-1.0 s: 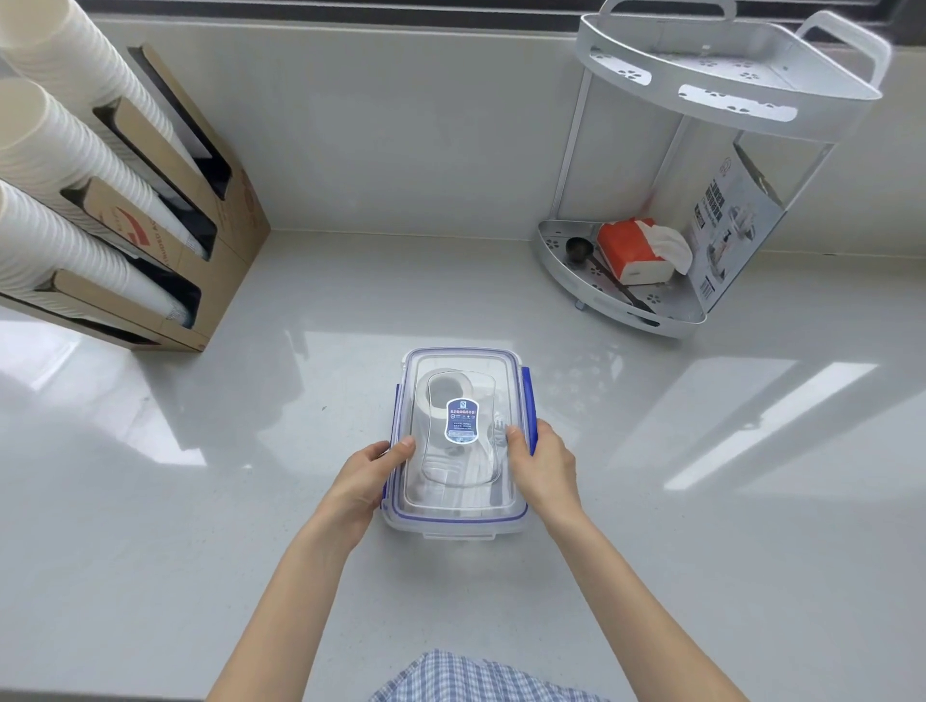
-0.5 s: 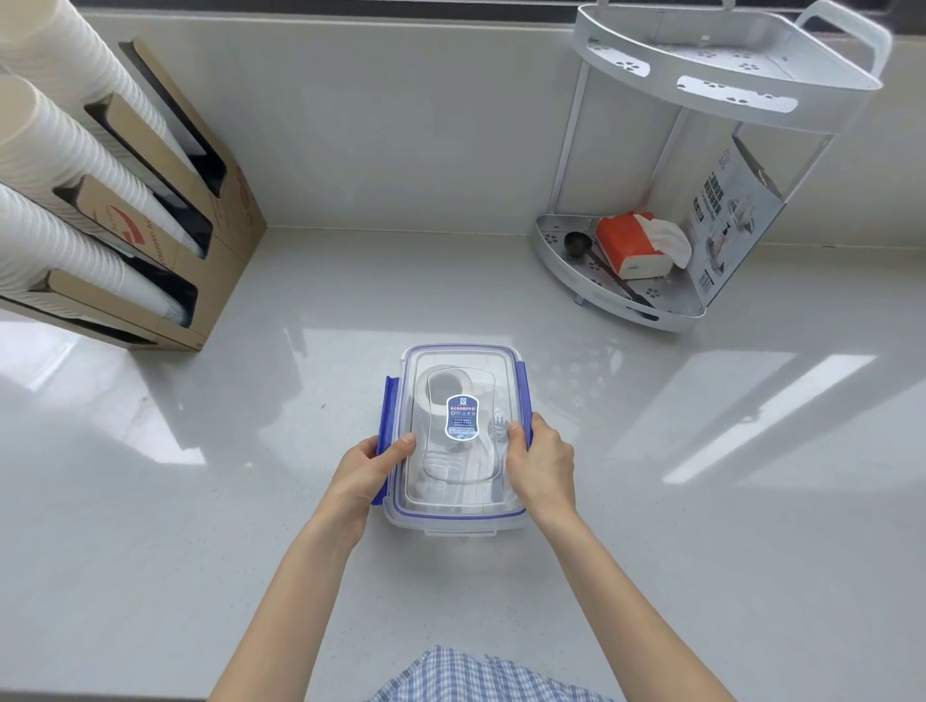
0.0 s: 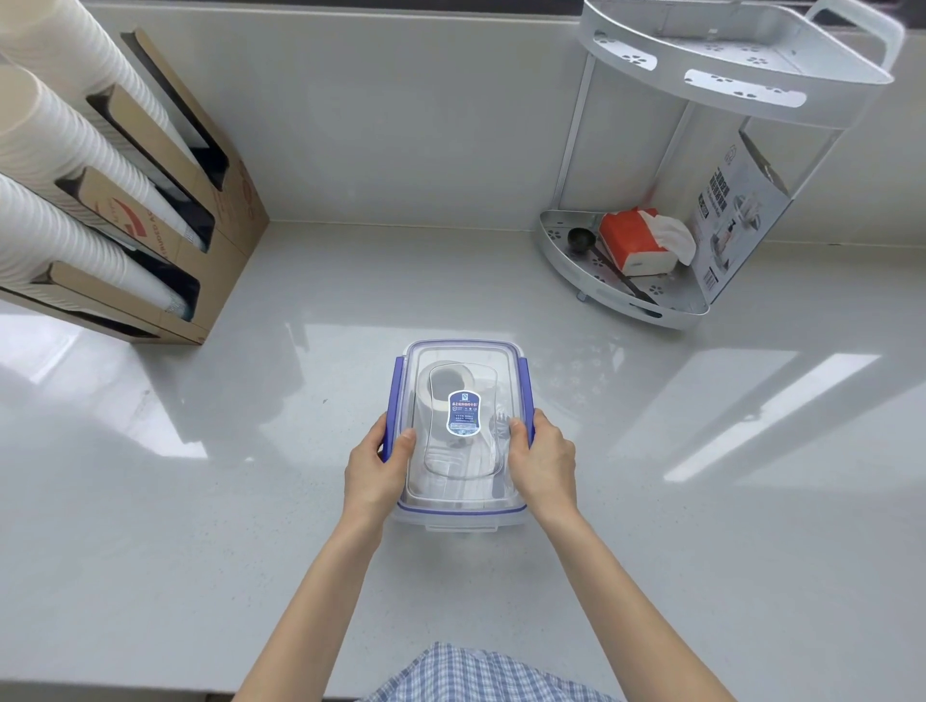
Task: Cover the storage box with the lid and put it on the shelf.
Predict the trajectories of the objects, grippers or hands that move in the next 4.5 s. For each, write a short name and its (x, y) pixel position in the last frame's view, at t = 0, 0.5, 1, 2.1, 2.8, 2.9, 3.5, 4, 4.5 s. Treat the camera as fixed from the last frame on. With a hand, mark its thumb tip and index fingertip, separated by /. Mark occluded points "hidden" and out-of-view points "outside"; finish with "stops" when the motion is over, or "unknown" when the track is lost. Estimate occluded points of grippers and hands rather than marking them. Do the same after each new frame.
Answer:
clear plastic storage box with blue-latched lid: (460, 433) (461, 432) (470, 424) outside outside outside outside outside outside
left hand: (407, 428)/(407, 410) (411, 426)/(406, 404) (423, 411)/(408, 392) outside outside outside outside outside outside
right hand: (520, 415)/(518, 436) (517, 417)/(524, 416) (524, 402)/(528, 394) outside outside outside outside outside outside

